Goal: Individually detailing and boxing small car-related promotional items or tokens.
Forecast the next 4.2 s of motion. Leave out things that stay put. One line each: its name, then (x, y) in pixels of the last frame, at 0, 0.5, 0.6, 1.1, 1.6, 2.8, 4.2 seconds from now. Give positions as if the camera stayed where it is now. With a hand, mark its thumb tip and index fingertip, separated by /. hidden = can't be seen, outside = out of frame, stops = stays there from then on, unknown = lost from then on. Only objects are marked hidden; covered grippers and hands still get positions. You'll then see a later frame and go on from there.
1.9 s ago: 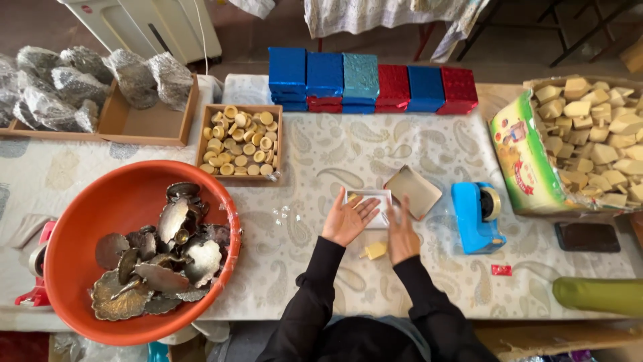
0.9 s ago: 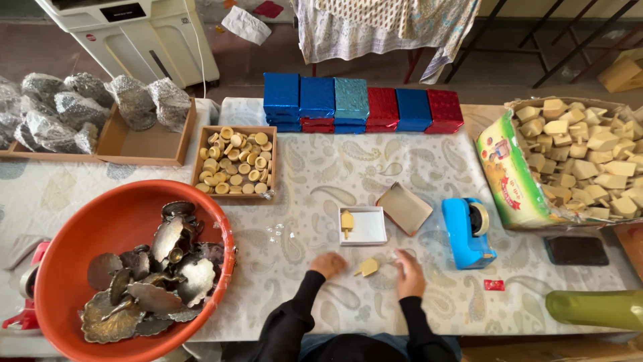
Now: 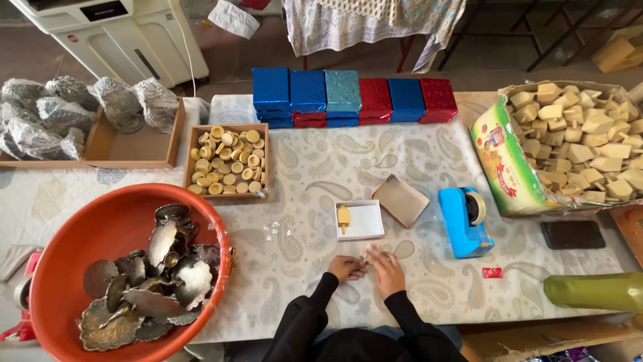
small white wiping pad: (369, 252) (384, 246) (389, 244) (384, 244) (379, 242) (364, 249) (375, 252)
right hand: (382, 266)/(371, 247) (389, 252)/(382, 243) (393, 252)/(387, 238) (395, 261)/(384, 246) (385, 259)/(376, 241) (372, 265)/(361, 248) (382, 266)/(378, 252)

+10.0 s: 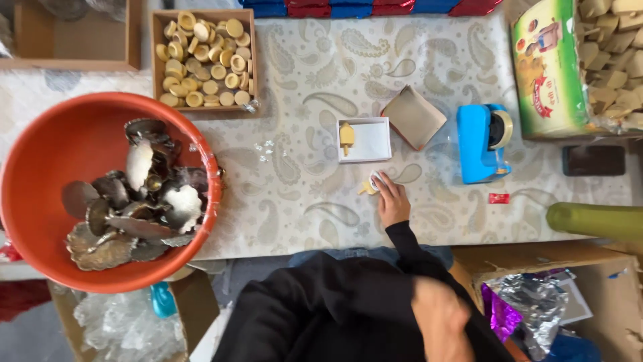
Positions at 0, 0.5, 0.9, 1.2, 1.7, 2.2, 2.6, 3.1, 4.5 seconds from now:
small white wiping pad: (375, 180) (375, 181) (389, 177) (369, 186) (383, 179) (399, 178) (390, 178) (368, 185) (368, 190)
right hand: (384, 194)/(375, 178) (383, 195)/(375, 177) (397, 186)/(394, 173) (383, 199)/(373, 180) (390, 195)/(384, 174) (399, 192)/(395, 173) (395, 193)/(388, 176) (378, 199)/(368, 182) (380, 203)/(371, 185)

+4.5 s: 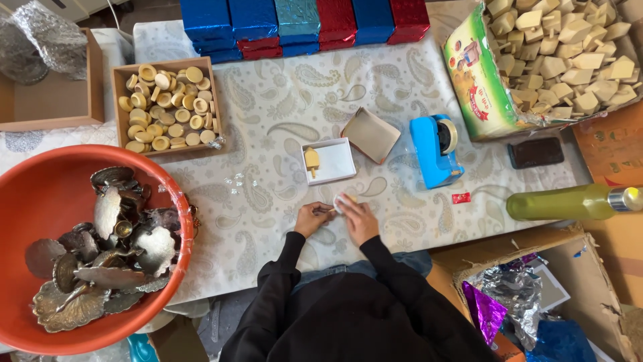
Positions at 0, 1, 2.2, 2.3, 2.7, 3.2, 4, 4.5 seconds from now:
small white wiping pad: (339, 202) (358, 189) (351, 194) (356, 190) (345, 191) (337, 208) (335, 197) (339, 196)
right hand: (351, 213)/(340, 197) (365, 201)/(357, 188) (361, 202)/(354, 190) (362, 204)/(354, 189) (357, 208)/(346, 192) (353, 221)/(336, 204) (351, 212)/(343, 200) (352, 212)/(344, 196)

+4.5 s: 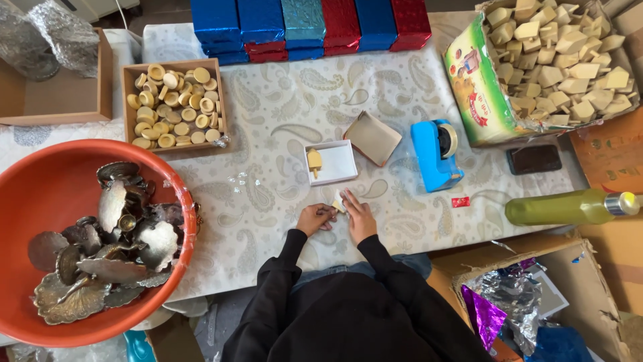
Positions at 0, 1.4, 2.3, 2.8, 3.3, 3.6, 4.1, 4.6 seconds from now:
wooden spinning top with stem: (340, 204) (343, 202) (346, 158) (347, 155) (343, 149) stops
small white wiping pad: (343, 196) (382, 196) (383, 193) (381, 194) (381, 194) (377, 193) stops
left hand: (334, 212)/(335, 212) (339, 207)/(340, 193) (350, 163)/(354, 133) (353, 161)/(355, 136) (325, 202)/(328, 189) (237, 164)/(231, 154) (191, 116)/(190, 115) (202, 115)/(188, 111)
right hand: (355, 212)/(347, 196) (387, 207)/(384, 191) (387, 204)/(388, 188) (385, 206)/(385, 188) (385, 204)/(383, 188) (382, 200)/(381, 187) (381, 196)/(379, 183) (381, 197)/(377, 182)

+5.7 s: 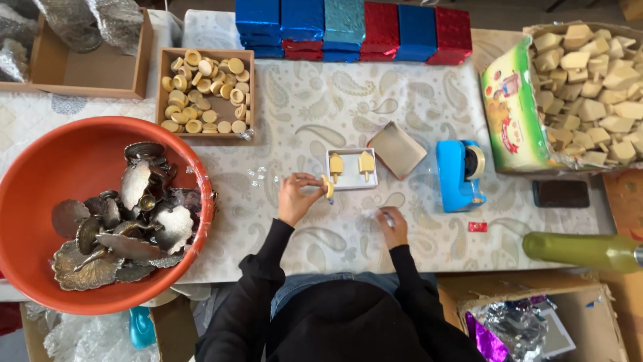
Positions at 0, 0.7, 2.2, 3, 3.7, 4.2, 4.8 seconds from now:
small white wiping pad: (387, 218) (369, 238) (348, 228) (343, 233) (362, 225) (365, 226) (353, 217)
round wooden disc: (330, 190) (355, 230) (339, 223) (335, 229) (355, 218) (356, 220) (350, 220)
round wooden disc: (325, 182) (323, 216) hidden hidden hidden hidden hidden
left hand: (323, 189)/(318, 184) (320, 225)/(318, 236) (321, 160)/(322, 157) (235, 126)/(232, 118) (332, 223)/(334, 216) (344, 225)/(350, 211) (349, 226)/(350, 209)
right hand: (379, 215)/(383, 212) (361, 232)/(365, 222) (334, 231)/(343, 215) (331, 240)/(337, 222) (354, 224)/(360, 209) (352, 231)/(357, 211) (353, 224)/(353, 217)

